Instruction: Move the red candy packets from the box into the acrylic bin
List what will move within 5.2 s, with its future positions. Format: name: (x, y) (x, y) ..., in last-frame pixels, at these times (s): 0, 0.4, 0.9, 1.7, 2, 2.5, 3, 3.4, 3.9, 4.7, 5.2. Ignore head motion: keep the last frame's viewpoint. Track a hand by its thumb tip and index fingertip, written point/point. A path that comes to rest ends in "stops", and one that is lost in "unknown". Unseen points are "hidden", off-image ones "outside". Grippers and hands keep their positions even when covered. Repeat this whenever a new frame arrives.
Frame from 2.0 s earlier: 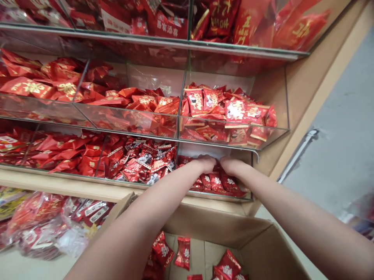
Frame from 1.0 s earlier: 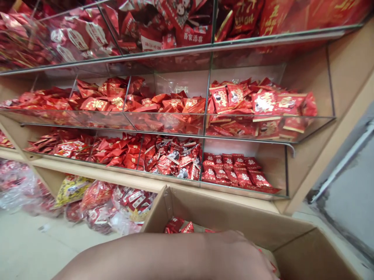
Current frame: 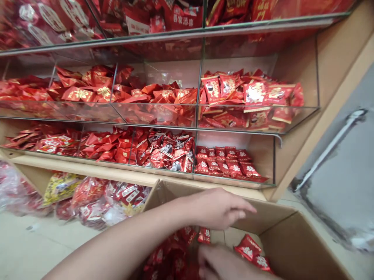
red candy packet: hidden (227, 183) (231, 187) (236, 200) (235, 196) (233, 195) (230, 189) (226, 186) (228, 188) (232, 190) hidden
left hand: (243, 217)/(256, 215) (238, 195)/(240, 192) (236, 178)/(241, 190) (245, 199)/(242, 206) (244, 187)/(246, 191) (243, 188)/(240, 190) (242, 189)/(237, 177) (234, 176)/(230, 178) (230, 168)/(227, 175) (227, 171)/(229, 169) (218, 154)/(215, 151)
right hand: (198, 265)/(197, 267) (237, 186)/(238, 190) (245, 182)/(243, 187) (241, 189)/(245, 199) (243, 187)/(241, 190) (241, 183)/(240, 187) (232, 199)/(232, 190) (238, 196)/(234, 199) (241, 200)/(245, 212) (237, 192)/(238, 185) (211, 143)/(211, 145)

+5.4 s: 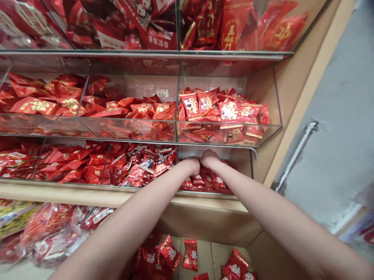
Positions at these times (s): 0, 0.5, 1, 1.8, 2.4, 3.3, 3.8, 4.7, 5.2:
left hand: (201, 170)/(200, 166) (202, 172)/(200, 167) (205, 172)/(203, 167) (210, 171)/(208, 167) (211, 171)/(210, 165) unknown
right hand: (199, 158)/(202, 157) (203, 166)/(204, 164) (208, 166)/(209, 164) (214, 165)/(214, 162) (215, 167)/(215, 164) (216, 166)/(217, 163) (214, 164)/(214, 161) (200, 165)/(201, 162) (202, 184)/(201, 178)

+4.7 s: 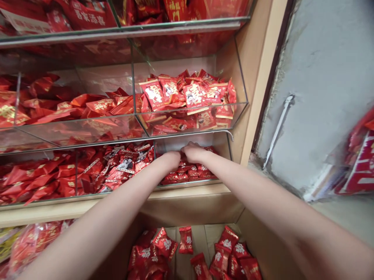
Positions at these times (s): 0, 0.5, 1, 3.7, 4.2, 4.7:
right hand: (183, 158)/(184, 154) (185, 177)/(184, 171) (185, 179)/(184, 174) (200, 245)/(197, 253) outside unknown

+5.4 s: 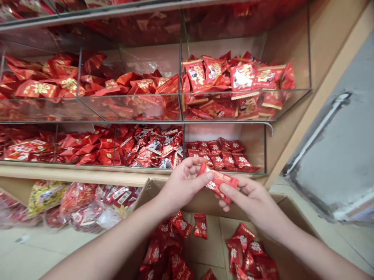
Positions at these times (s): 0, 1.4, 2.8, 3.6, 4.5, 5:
red candy packet: (218, 184) (227, 190) hidden hidden hidden hidden
red candy packet: (209, 275) (209, 275) (209, 275) (209, 275) (209, 275) outside
left hand: (215, 174)/(207, 163) (215, 175)/(229, 196) (234, 238)/(240, 222) (231, 258)/(238, 243) (194, 242)/(192, 239) (204, 240)/(205, 224)
right hand: (222, 187)/(220, 190) (234, 181)/(231, 189) (193, 137)/(196, 137) (190, 144)/(192, 144) outside/(207, 260) outside

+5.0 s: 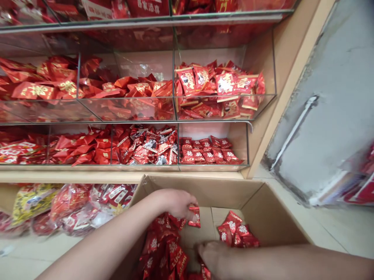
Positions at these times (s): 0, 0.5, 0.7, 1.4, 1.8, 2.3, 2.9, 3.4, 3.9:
red candy packet: (205, 271) (202, 179) (204, 176) (204, 174) (209, 170) (205, 184) (208, 176) (215, 184) (203, 174)
left hand: (198, 222)/(199, 211) (204, 177)/(205, 179) (206, 171)/(203, 174) (204, 167)/(199, 160) (206, 169)/(200, 157) (210, 172)/(208, 176) (218, 181)/(217, 175) (222, 188)/(219, 174) (209, 170)/(208, 173)
right hand: outside/(197, 268) (205, 187)/(203, 177) (207, 179)/(207, 183) (214, 182)/(207, 183) (215, 169)/(215, 170) (206, 182)/(208, 186) (213, 177)/(215, 184) (216, 182)/(203, 181) (212, 188)/(212, 184)

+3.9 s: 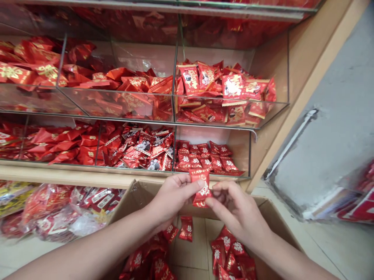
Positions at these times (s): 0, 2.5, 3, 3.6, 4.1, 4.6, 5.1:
red candy packet: hidden hidden hidden (181, 277) (211, 184) (215, 184) (207, 179)
left hand: (209, 184)/(207, 186) outside (211, 244)/(221, 231) (212, 215)/(220, 209) (218, 196)/(218, 194) (215, 187)/(219, 172) (212, 182)/(202, 157)
right hand: (209, 205)/(211, 200) outside unknown

